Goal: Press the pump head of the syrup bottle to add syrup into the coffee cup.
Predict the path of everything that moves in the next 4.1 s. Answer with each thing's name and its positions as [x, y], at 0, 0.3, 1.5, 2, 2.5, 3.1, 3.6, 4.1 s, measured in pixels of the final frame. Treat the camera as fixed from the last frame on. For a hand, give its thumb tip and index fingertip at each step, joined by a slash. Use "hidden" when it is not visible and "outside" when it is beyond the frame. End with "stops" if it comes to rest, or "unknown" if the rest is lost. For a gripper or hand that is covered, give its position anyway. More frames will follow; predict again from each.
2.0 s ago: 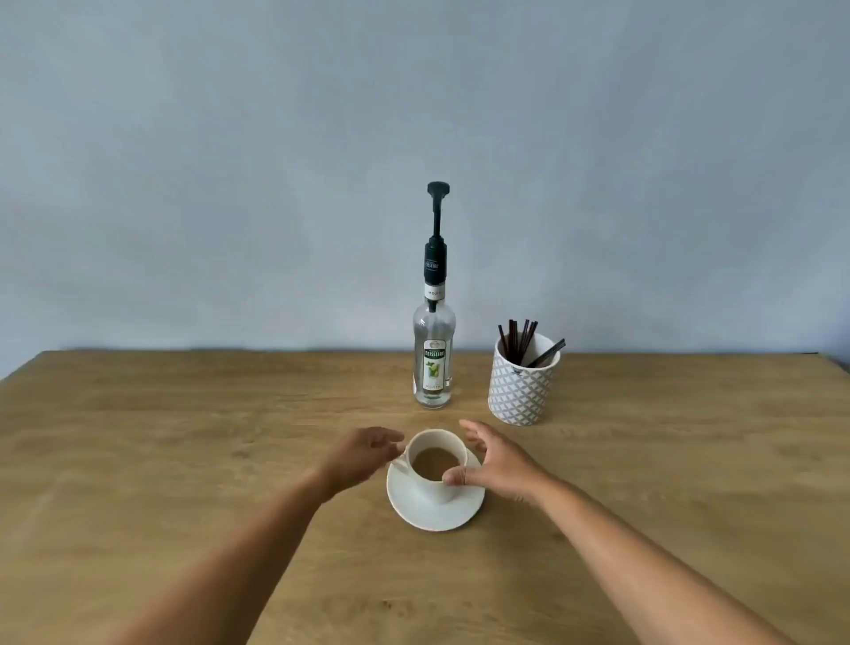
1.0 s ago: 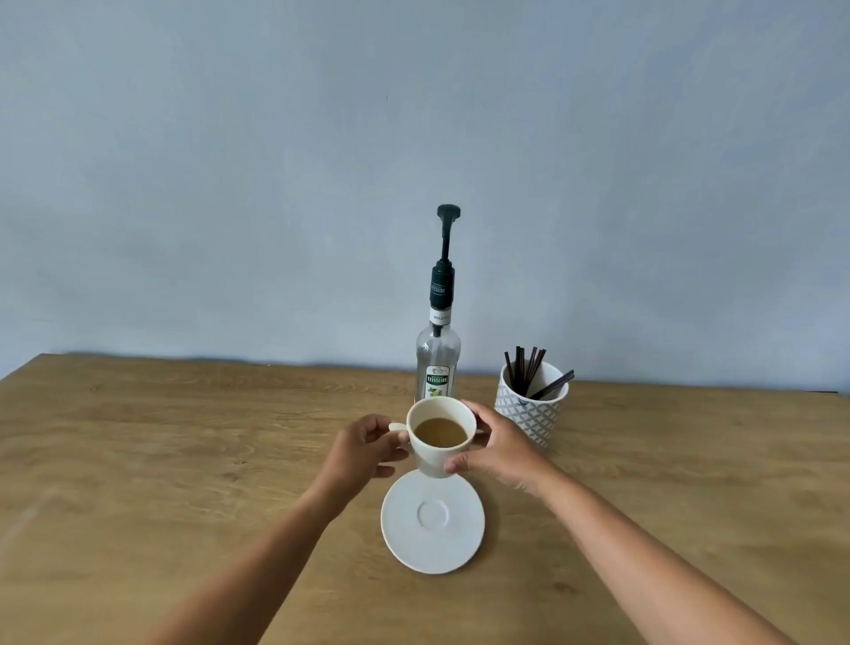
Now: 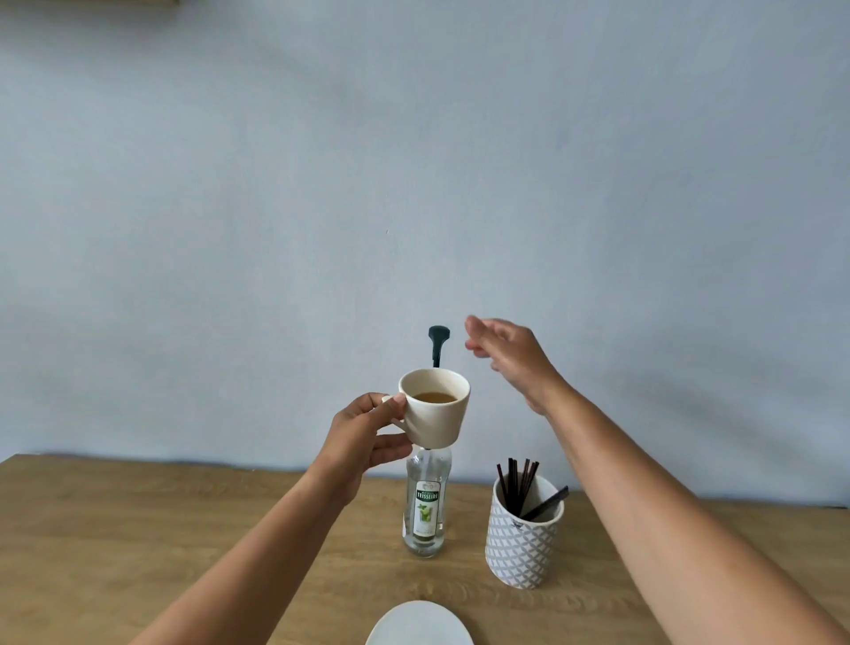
dark green syrup pump head: [438, 334] [439, 333] [439, 350] stops
right hand: [466, 320]/[463, 336] [411, 294]/[434, 326] [401, 327]/[406, 349] [407, 328]/[405, 350] [401, 322]/[408, 346] [403, 327]/[409, 353] [398, 324]/[409, 352] [395, 324]/[413, 350]

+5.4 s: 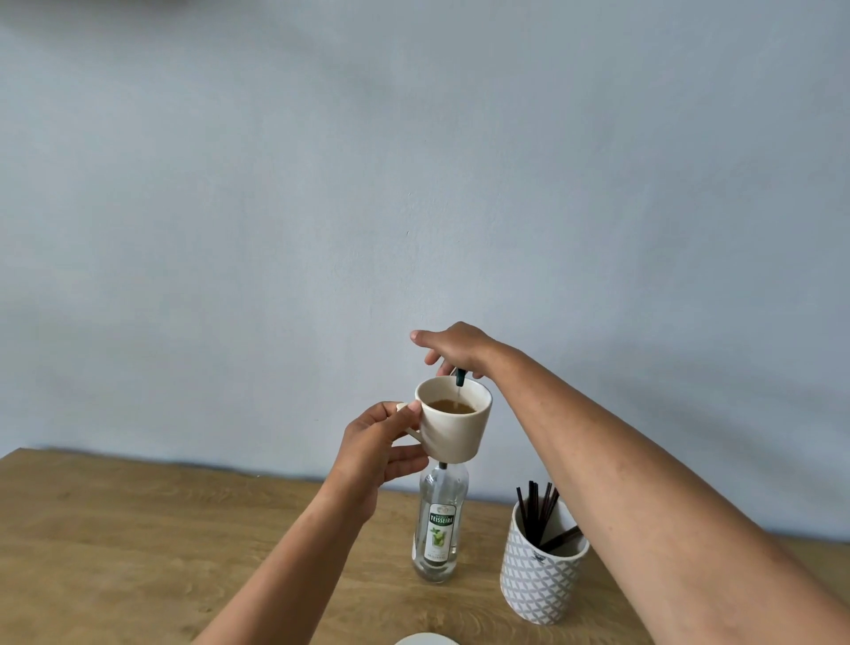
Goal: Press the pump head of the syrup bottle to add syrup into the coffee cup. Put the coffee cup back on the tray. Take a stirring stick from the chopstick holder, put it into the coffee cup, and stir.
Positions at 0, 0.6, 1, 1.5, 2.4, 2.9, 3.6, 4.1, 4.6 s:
white coffee cup: [452, 418] [453, 435] [441, 507] [439, 630] outside stops
dark green syrup pump head: [461, 371] [461, 347] stops
dark brown stirring stick: hidden hidden hidden hidden hidden hidden [572, 536] [584, 522] [484, 625]
left hand: [416, 404]/[416, 423] [418, 422]/[415, 440] [406, 498]/[402, 513] [403, 634]/outside outside outside stops
right hand: [414, 334]/[429, 365] [459, 312]/[452, 349] [504, 463]/[481, 468] [483, 613]/[460, 627] outside [583, 563]/[579, 553] [590, 527]/[589, 526] [620, 499]/[620, 498] [518, 575]/[517, 571]

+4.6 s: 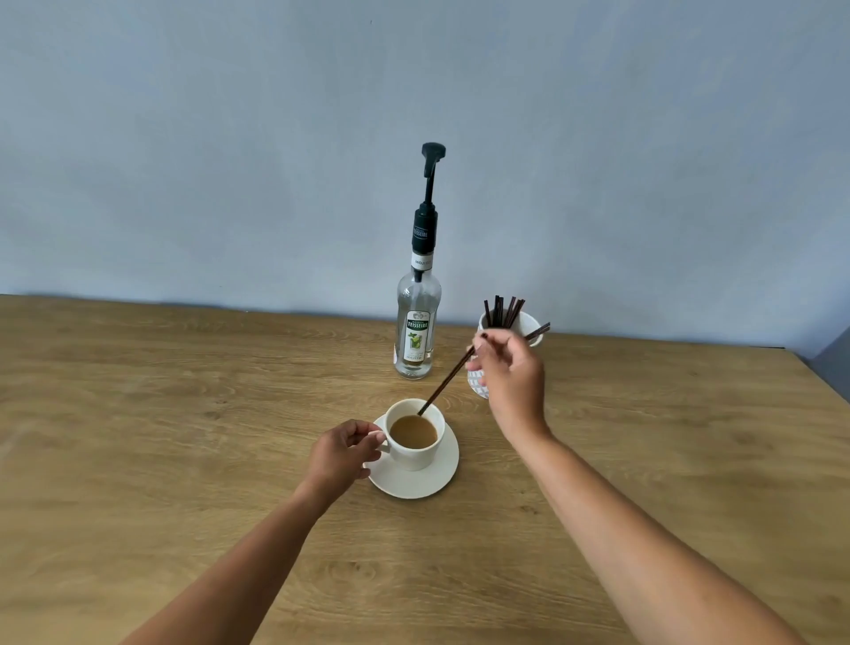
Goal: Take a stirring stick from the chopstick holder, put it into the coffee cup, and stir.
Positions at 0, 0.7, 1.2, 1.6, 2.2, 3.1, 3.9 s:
dark brown stirring stick: [450, 376] [431, 415] [421, 426] [435, 423] [436, 420] [417, 419] [430, 412]
right hand: [479, 341]/[478, 338] [431, 416]/[426, 413] [422, 427]/[410, 423] [438, 424]/[426, 422] [439, 422]/[426, 420] [419, 421]/[406, 418] [432, 414]/[422, 411]

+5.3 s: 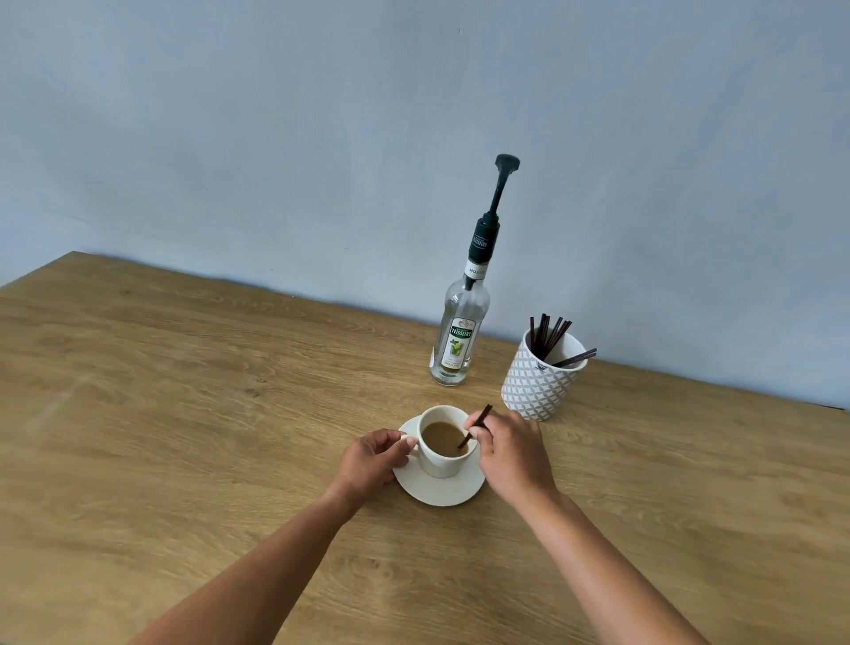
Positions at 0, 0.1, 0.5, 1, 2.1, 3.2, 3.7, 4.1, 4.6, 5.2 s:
dark brown stirring stick: [474, 427] [474, 431] [465, 420] [448, 426] [484, 427] [461, 419] [458, 426] stops
right hand: [477, 429]/[465, 426] [474, 435]/[462, 431] [467, 420]/[453, 417] [449, 424]/[437, 422] [491, 424]/[477, 422] [465, 420]/[451, 415] [461, 427]/[447, 422] stops

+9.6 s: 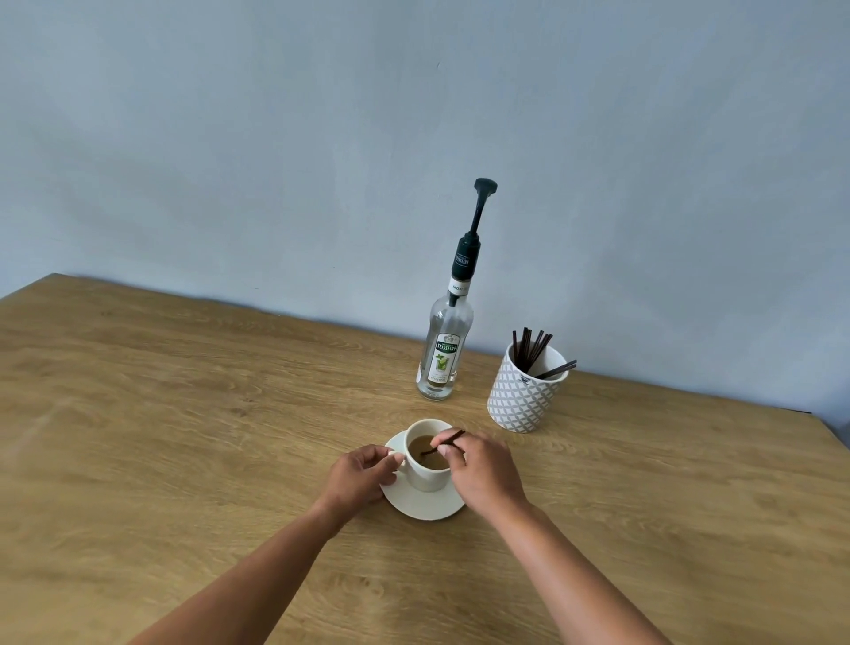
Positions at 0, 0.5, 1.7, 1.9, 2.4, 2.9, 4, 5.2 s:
dark brown stirring stick: [444, 443] [441, 444] [442, 444] [455, 444] [452, 444] [450, 447] [452, 442] [472, 460]
left hand: [402, 454]/[400, 462] [402, 455]/[399, 462] [401, 455]/[399, 461] [402, 456]/[400, 463] [401, 457]/[400, 463] [402, 457]/[399, 463] [361, 450]/[362, 438] [367, 469]/[364, 440]
right hand: [443, 444]/[430, 440] [441, 442]/[428, 442] [443, 443]/[430, 440] [453, 444]/[442, 440] [450, 446]/[439, 444] [450, 451]/[437, 449] [452, 443]/[443, 439] [474, 464]/[466, 452]

